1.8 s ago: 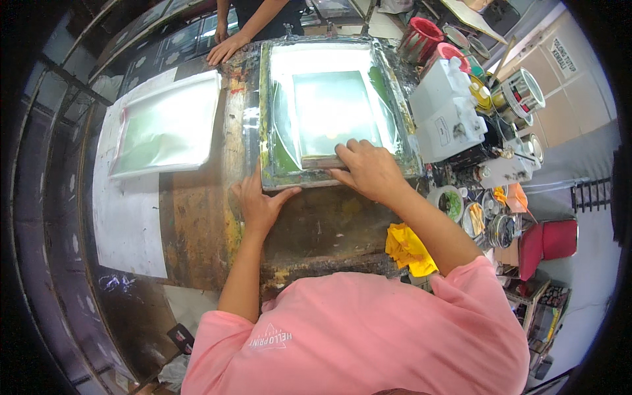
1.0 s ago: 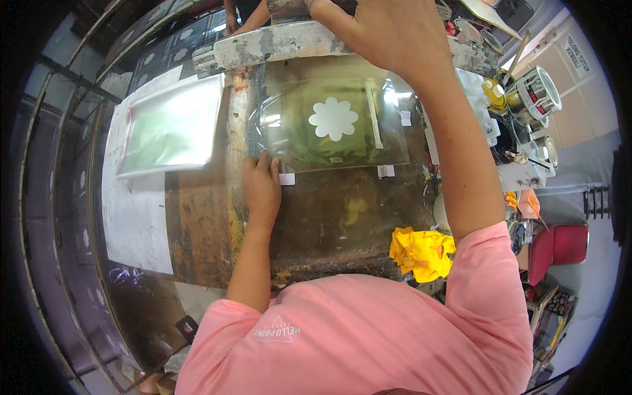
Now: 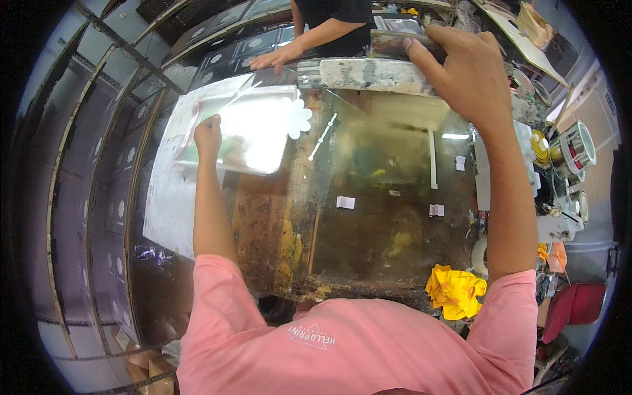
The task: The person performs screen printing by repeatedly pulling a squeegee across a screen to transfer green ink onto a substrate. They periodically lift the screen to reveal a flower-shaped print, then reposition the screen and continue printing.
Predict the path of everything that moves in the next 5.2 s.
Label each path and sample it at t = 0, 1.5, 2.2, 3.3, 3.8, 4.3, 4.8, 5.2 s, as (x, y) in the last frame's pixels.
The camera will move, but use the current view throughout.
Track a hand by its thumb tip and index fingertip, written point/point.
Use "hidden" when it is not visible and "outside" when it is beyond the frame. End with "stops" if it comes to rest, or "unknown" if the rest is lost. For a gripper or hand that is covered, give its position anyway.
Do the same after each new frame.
wooden screen printing frame: (400, 77) (416, 79) (400, 71) (404, 81) (407, 81) (409, 78) stops
clear plastic sheet: hidden (382, 144) (390, 158) (396, 158) stops
left hand: (220, 115)/(215, 115) (424, 199)/(411, 169) (436, 235)/(427, 183) (438, 222)/(420, 169) (437, 219)/(419, 169) (410, 199)/(414, 190) (427, 228)/(418, 179) (427, 229)/(419, 185)
right hand: (412, 47)/(433, 40) (410, 46)/(435, 52) (414, 20)/(440, 32) (416, 33)/(439, 43) (415, 37)/(438, 51) (409, 37)/(432, 47) (413, 36)/(436, 45) (414, 35)/(436, 48)

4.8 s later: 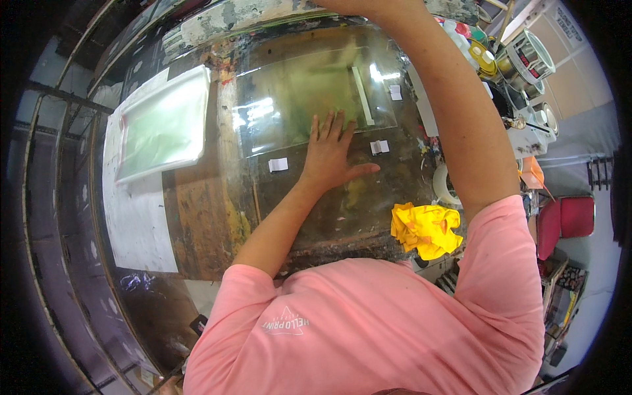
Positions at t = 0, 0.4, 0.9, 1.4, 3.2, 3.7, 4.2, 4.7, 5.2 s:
wooden squeegee: hidden hidden hidden hidden hidden (265, 14) (324, 146) (307, 66) (309, 64)
wooden screen printing frame: (291, 12) (292, 13) (287, 15) (292, 16) (284, 20) (298, 45) (325, 91) stops
left hand: (375, 170)/(351, 121) (374, 171)/(353, 127) (350, 135)/(346, 127) (354, 142)/(351, 134) (378, 175)/(356, 129) (268, 107)/(235, 89) (301, 177)/(261, 146) (301, 184)/(264, 157) (300, 182)/(252, 147)
right hand: outside outside outside outside outside (279, 8)/outside (333, 157)/(338, 142) (309, 77)/(316, 66) (308, 73)/(319, 64)

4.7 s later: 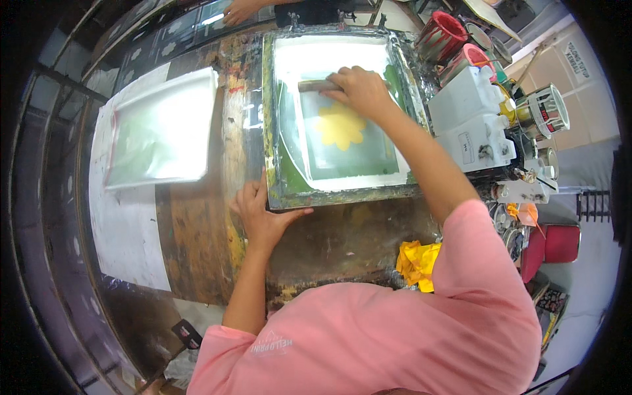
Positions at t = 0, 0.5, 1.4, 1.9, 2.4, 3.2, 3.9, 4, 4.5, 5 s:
wooden squeegee: (324, 85) (327, 83) (336, 8) outside outside outside outside hidden hidden hidden
wooden screen printing frame: (342, 117) (343, 117) (369, 59) (365, 36) (340, 30) (346, 43) (355, 40) (354, 36) (344, 39) (345, 47)
clear plastic sheet: (342, 144) (342, 144) (342, 144) (350, 134) (223, 99) (171, 52) hidden hidden hidden hidden
clear plastic sheet: hidden hidden hidden hidden hidden (151, 140) (319, 122) (322, 125) (332, 132) (336, 132)
left hand: (308, 212)/(271, 180) (307, 211)/(259, 169) (267, 171)/(239, 161) (288, 112)/(283, 120) (150, 123)/(154, 136) (164, 150)/(164, 145) (382, 191)/(360, 141) (389, 199)/(368, 142) (397, 208)/(376, 150) (399, 206)/(383, 151)
right hand: (325, 98)/(333, 85) (325, 93)/(336, 83) (356, 9)/(381, 12) outside outside outside outside outside outside outside

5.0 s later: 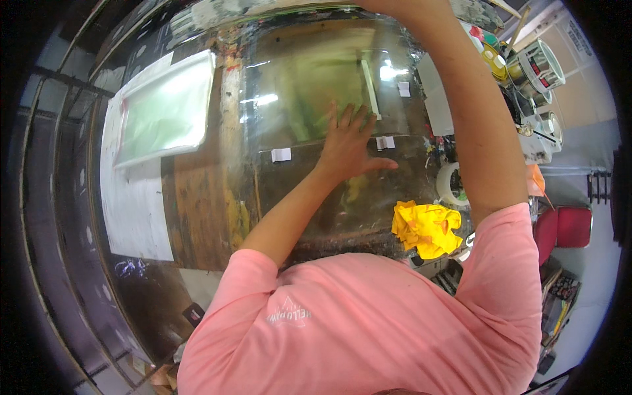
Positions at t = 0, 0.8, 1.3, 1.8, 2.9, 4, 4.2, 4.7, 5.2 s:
wooden squeegee: hidden (326, 143) (311, 50) (311, 65) outside outside outside outside outside
wooden screen printing frame: (301, 9) (327, 84) (329, 84) (326, 85) (309, 9) outside outside outside (309, 3)
clear plastic sheet: (324, 99) hidden hidden hidden (336, 77) (214, 56) (177, 80) (63, 128) (63, 128)
clear plastic sheet: hidden hidden hidden hidden hidden hidden hidden (159, 120) (155, 108)
left hand: (392, 168)/(373, 114) (299, 170)/(260, 138) (301, 177)/(263, 142) (301, 175)/(255, 139) (262, 145)/(247, 140) (160, 91)/(162, 93) (130, 116)/(131, 117) (187, 142)/(175, 138) (184, 107)/(179, 112)
right hand: outside (333, 154)/(341, 139) (310, 59)/(320, 49) (314, 72)/(324, 61) outside outside outside outside outside

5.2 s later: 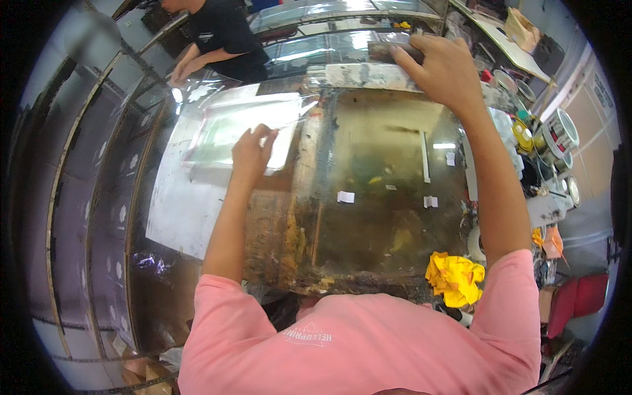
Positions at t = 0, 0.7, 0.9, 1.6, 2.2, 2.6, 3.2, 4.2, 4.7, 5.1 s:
wooden squeegee: (395, 50) hidden hidden hidden hidden (385, 194) (379, 112) (390, 125) (380, 62) (378, 54)
wooden screen printing frame: (397, 79) (391, 75) (388, 78) (384, 83) (388, 105) (393, 146) (392, 147) (411, 124) (403, 90) (404, 82)
clear plastic sheet: (252, 123) (387, 155) (383, 157) (387, 158) (380, 161) (380, 161) (380, 161) (380, 161) (390, 154) (399, 149)
left hand: (274, 133)/(266, 135) (417, 215)/(404, 172) (411, 216)/(397, 175) (412, 220)/(402, 178) (344, 138)/(325, 117) (356, 214)/(330, 179) (355, 220)/(329, 183) (350, 154)/(316, 130) (332, 182)/(323, 175) (355, 126)/(349, 130)
right hand: (396, 52)/(416, 51) (393, 43)/(415, 50) (395, 37)/(415, 46) (396, 41)/(419, 54) (390, 80)/(414, 81) (390, 202)/(396, 192) (378, 115)/(387, 111) (395, 132)/(412, 124) (394, 58)/(416, 64) (392, 52)/(413, 57)

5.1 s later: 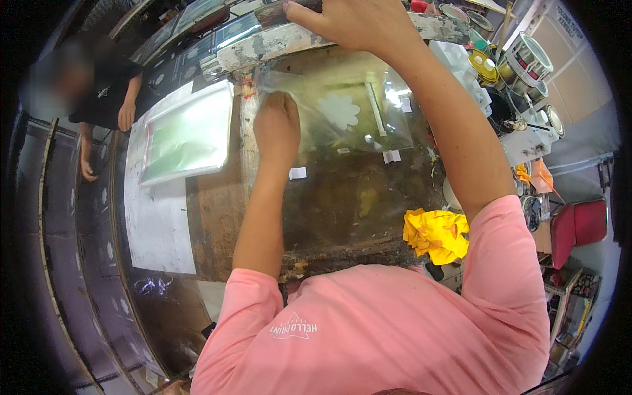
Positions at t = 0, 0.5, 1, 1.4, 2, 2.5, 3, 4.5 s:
wooden squeegee: (281, 14) outside (293, 7) (297, 3) (286, 9) hidden hidden (313, 58)
wooden screen printing frame: (321, 36) (309, 26) (301, 35) (306, 31) (316, 35) (305, 39) (289, 44) (323, 79)
clear plastic sheet: (336, 111) (259, 84) (169, 142) (114, 170) (114, 170) (114, 170) hidden hidden
clear plastic sheet: hidden hidden hidden (186, 137) (246, 133) (336, 124) (336, 124) (325, 131)
left hand: (288, 97)/(284, 102) (195, 112)/(194, 115) (138, 171)/(129, 176) (219, 156)/(204, 143) (316, 137)/(303, 128) (394, 180)/(379, 129) (390, 181)/(378, 130) (298, 126)/(267, 108)
right hand: (294, 7)/(327, 6) outside (301, 4)/outside (304, 4)/outside (297, 6)/(330, 4) outside outside (322, 59)/(341, 33)

